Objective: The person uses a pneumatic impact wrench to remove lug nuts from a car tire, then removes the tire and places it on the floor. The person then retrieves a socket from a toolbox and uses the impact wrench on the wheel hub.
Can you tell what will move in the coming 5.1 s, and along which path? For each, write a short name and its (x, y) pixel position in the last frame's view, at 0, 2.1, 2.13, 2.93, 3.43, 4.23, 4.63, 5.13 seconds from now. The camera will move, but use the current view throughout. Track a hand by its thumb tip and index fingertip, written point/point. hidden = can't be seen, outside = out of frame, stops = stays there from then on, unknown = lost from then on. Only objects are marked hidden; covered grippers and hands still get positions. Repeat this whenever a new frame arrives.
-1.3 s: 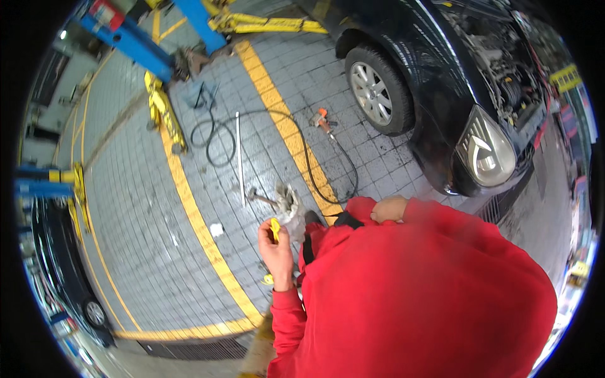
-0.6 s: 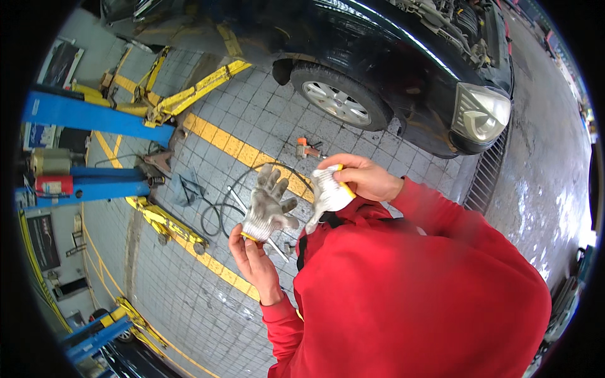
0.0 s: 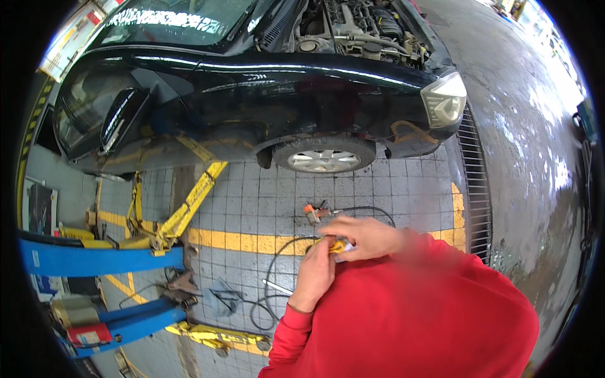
left hand: (332, 254)/(332, 238) (311, 209)/(312, 198) (311, 209)/(311, 198) (339, 222)/(341, 199) (359, 272)/(356, 260) (326, 236)/(324, 237) (343, 255)/(332, 255) (335, 234)/(330, 235)
right hand: (341, 258)/(321, 231) (308, 254)/(313, 247) (307, 256)/(312, 249) (314, 288)/(323, 281) (358, 261)/(363, 255) (342, 231)/(342, 248) (329, 219)/(327, 208) (339, 214)/(337, 212)

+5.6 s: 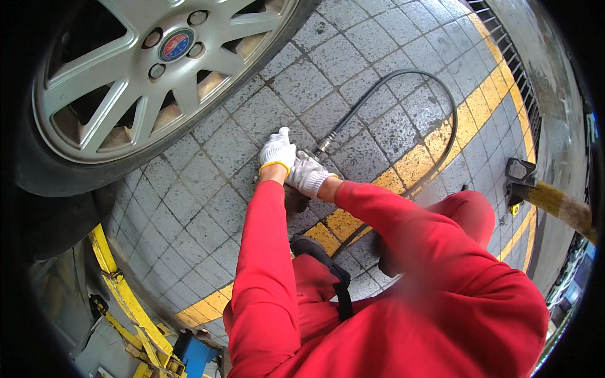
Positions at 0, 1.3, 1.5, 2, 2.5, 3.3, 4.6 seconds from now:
orange and gray pneumatic impact wrench: (294, 197) (305, 121) (298, 139) (284, 181) (283, 229) (259, 214) (308, 182)
black socket with red ring: hidden (218, 126) (215, 120) (243, 130) (255, 154) (208, 156) (243, 123)
black air hose: (438, 81) (455, 106) (457, 106) (479, 100) (457, 98) (464, 97) (466, 93)
left hand: (291, 145)/(281, 132) (194, 107)/(209, 103) (194, 104)/(215, 92) (222, 107)/(242, 120) (227, 114)/(242, 133) (187, 123)/(204, 143) (224, 85)/(242, 85)
right hand: (277, 175)/(274, 165) (320, 160)/(293, 152) (321, 161)/(300, 147) (317, 175)/(292, 133) (342, 191)/(344, 168) (362, 161)/(366, 141) (322, 167)/(296, 112)

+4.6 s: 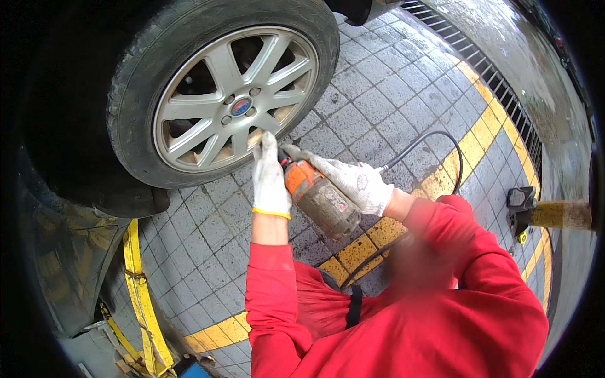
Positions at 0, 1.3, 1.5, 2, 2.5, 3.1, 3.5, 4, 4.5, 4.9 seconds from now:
orange and gray pneumatic impact wrench: (320, 197) (295, 146) (298, 148) (305, 152) (302, 164) (292, 158) (274, 161) (277, 162) (279, 159) (276, 155)
black socket with red ring: (282, 157) (263, 106) (266, 106) (263, 109) (250, 121) (242, 113) (238, 112) (240, 113) (248, 115) (246, 114)
black air hose: (446, 134) (415, 136) (418, 131) (421, 129) (416, 132) (408, 132) (415, 132) (410, 133) (409, 133) (401, 135)
left hand: (269, 134)/(280, 137) (259, 91)/(270, 96) (258, 87)/(270, 94) (245, 93)/(266, 96) (219, 107)/(245, 99) (222, 112)/(244, 103) (224, 107)/(243, 102) (223, 111)/(245, 103) (232, 103)/(244, 100) (233, 98)/(240, 94)
right hand: (332, 195)/(314, 155) (290, 164)/(287, 137) (296, 166)/(292, 132) (308, 159)/(301, 138) (307, 163)/(295, 148) (293, 173)/(287, 143) (285, 153)/(274, 139) (277, 179)/(275, 145) (277, 176)/(277, 142) (275, 175)/(271, 144)

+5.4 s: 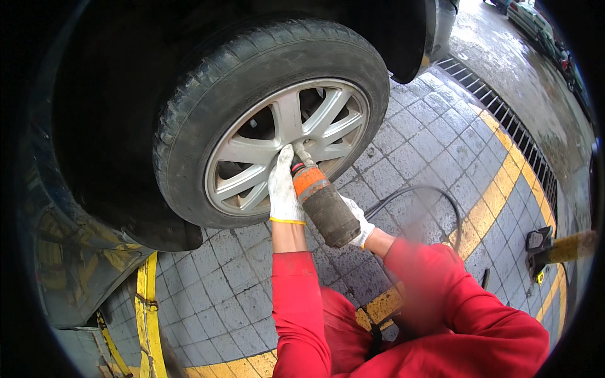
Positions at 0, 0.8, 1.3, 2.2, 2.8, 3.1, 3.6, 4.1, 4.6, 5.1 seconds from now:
orange and gray pneumatic impact wrench: (324, 207) (337, 216) (342, 234) (319, 225) (317, 224) (319, 229) (332, 226) (346, 224) (338, 212) (334, 214)
black socket with red ring: (296, 163) (296, 168) (296, 188) (286, 178) (288, 177) (289, 181) (294, 181) (305, 182) (306, 170) (306, 172)
black air hose: (441, 191) (446, 190) (448, 183) (428, 185) (417, 187) (421, 187) (444, 190) (457, 189) (453, 187) (451, 181)
left hand: (283, 147)/(292, 144) (275, 149)/(298, 152) (270, 177)/(282, 171) (280, 175)/(290, 176) (274, 168)/(288, 168) (274, 167)/(287, 166) (274, 166)/(286, 165) (287, 178)/(295, 175) (303, 170)/(311, 176) (302, 168)/(312, 169)
right hand: (319, 226)/(316, 195) (334, 238)/(332, 204) (343, 251)/(336, 217) (324, 237)/(318, 207) (316, 239)/(311, 211) (322, 229)/(314, 208) (334, 243)/(328, 210) (349, 242)/(342, 211) (340, 228)/(336, 197) (339, 225)/(334, 195)

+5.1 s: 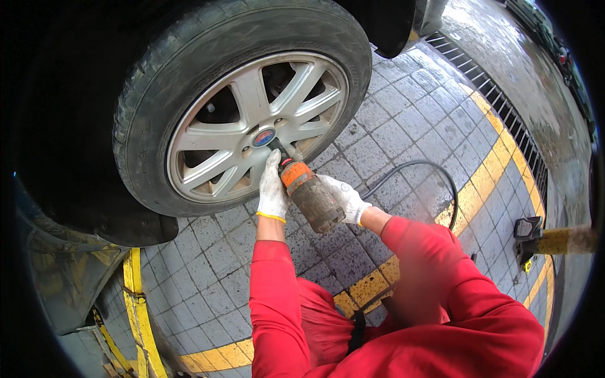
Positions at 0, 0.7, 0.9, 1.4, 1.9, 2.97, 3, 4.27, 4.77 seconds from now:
orange and gray pneumatic impact wrench: (311, 197) (315, 201) (312, 203) (311, 214) (326, 220) hidden hidden hidden hidden
car tire with silver alloy rim: (258, 129) (258, 129) (258, 129) (258, 129) (258, 129) (258, 129) (262, 132) (293, 151) (310, 221)
black socket with red ring: (280, 152) (286, 161) (285, 158) (281, 162) (289, 160) (288, 244) (292, 248) outside outside
black air hose: (438, 166) (430, 165) (437, 162) (471, 178) (478, 175) (488, 186) stops
left hand: (275, 148)/(286, 150) (278, 142)/(286, 149) (271, 139)/(282, 147) (263, 142)/(277, 147) (263, 139)/(277, 145) (256, 220)/(267, 214) (260, 226)/(272, 219) outside outside
right hand: (317, 207)/(310, 176) (316, 205)/(306, 184) (320, 207)/(308, 181) (323, 216)/(313, 189) (342, 222)/(328, 192) (310, 121)/(312, 95) (299, 106)/(301, 89) (368, 132)/(352, 102) (365, 248)/(357, 238)

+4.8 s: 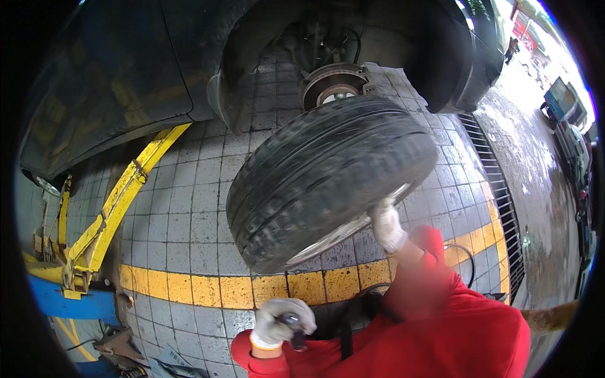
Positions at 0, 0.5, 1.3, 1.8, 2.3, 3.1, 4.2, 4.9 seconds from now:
car tire with silver alloy rim: (333, 187) (274, 215) (227, 242) (182, 256) (188, 282) stops
black socket with red ring: (296, 335) (286, 351) (252, 366) (230, 353) (259, 297) (281, 256) (285, 282) hidden
handful of metal lug nuts: (289, 319) (277, 336) (231, 352) (204, 342) (240, 290) (185, 295) hidden hidden
left hand: (299, 332)/(306, 326) (278, 354)/(296, 334) (221, 368)/(250, 348) (193, 346)/(211, 342) (239, 296)/(244, 286) (191, 296)/(192, 301) (272, 262)/(266, 256) (239, 245)/(235, 235)
right hand: (374, 201)/(365, 205) (225, 292)/(236, 256) (208, 333)/(205, 304) (190, 326)/(184, 308) (261, 318)/(252, 284) (279, 265)/(281, 257) (296, 298)/(279, 272) (355, 204)/(347, 201)

